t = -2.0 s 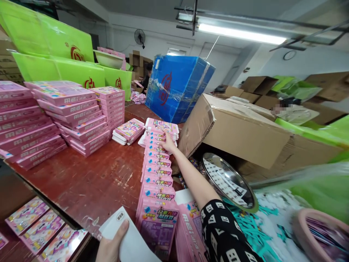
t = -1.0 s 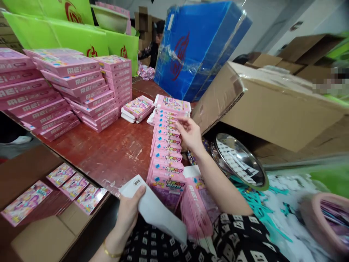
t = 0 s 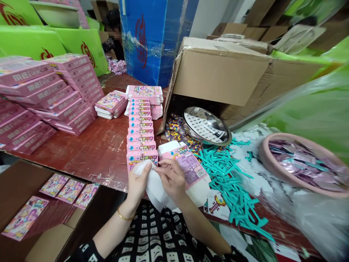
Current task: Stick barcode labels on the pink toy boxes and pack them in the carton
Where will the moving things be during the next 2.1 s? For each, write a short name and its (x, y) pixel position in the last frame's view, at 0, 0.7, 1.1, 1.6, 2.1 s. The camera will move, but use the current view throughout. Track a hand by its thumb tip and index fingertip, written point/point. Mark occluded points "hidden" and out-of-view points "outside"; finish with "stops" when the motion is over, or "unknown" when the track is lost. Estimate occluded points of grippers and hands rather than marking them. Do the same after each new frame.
white label backing strip: (154, 186) (163, 183) (161, 186) (121, 174) (114, 179)
small barcode sticker: (153, 165) (161, 158) (161, 159) (122, 170) hidden
left hand: (151, 162)/(152, 163) (161, 168)/(161, 164) (161, 167)/(159, 164) (120, 169)/(117, 169) (98, 163)/(101, 166)
right hand: (160, 169)/(153, 171) (162, 158)/(169, 145) (162, 158)/(172, 144) (124, 170)/(133, 149) (138, 98)/(137, 89)

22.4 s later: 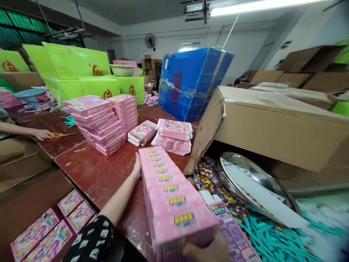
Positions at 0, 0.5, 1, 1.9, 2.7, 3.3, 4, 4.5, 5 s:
long white barcode label strip: (264, 195) (264, 195) (264, 195) (264, 195) (248, 184) (178, 236) (145, 221) (139, 226) (130, 226)

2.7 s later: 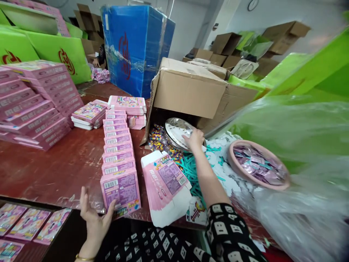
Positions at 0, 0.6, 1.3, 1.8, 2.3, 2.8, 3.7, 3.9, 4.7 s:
long white barcode label strip: (180, 136) (128, 185) (95, 188) (87, 193) (79, 198) (81, 204) (87, 194) (87, 194) (83, 196)
left hand: (117, 198)/(89, 193) (132, 184)/(133, 179) (110, 185)/(103, 181) (101, 183)/(95, 179) (93, 188)/(87, 184) (92, 196)/(87, 191) (92, 186)/(88, 182) (91, 185)/(87, 182) (85, 185)/(81, 182)
right hand: (177, 132)/(179, 130) (145, 206)/(145, 185) (127, 198)/(132, 194) (134, 190)/(131, 191) (125, 179)/(132, 154) (119, 166)/(116, 158) (111, 189)/(109, 192) (111, 189)/(106, 191) (117, 151)/(113, 142)

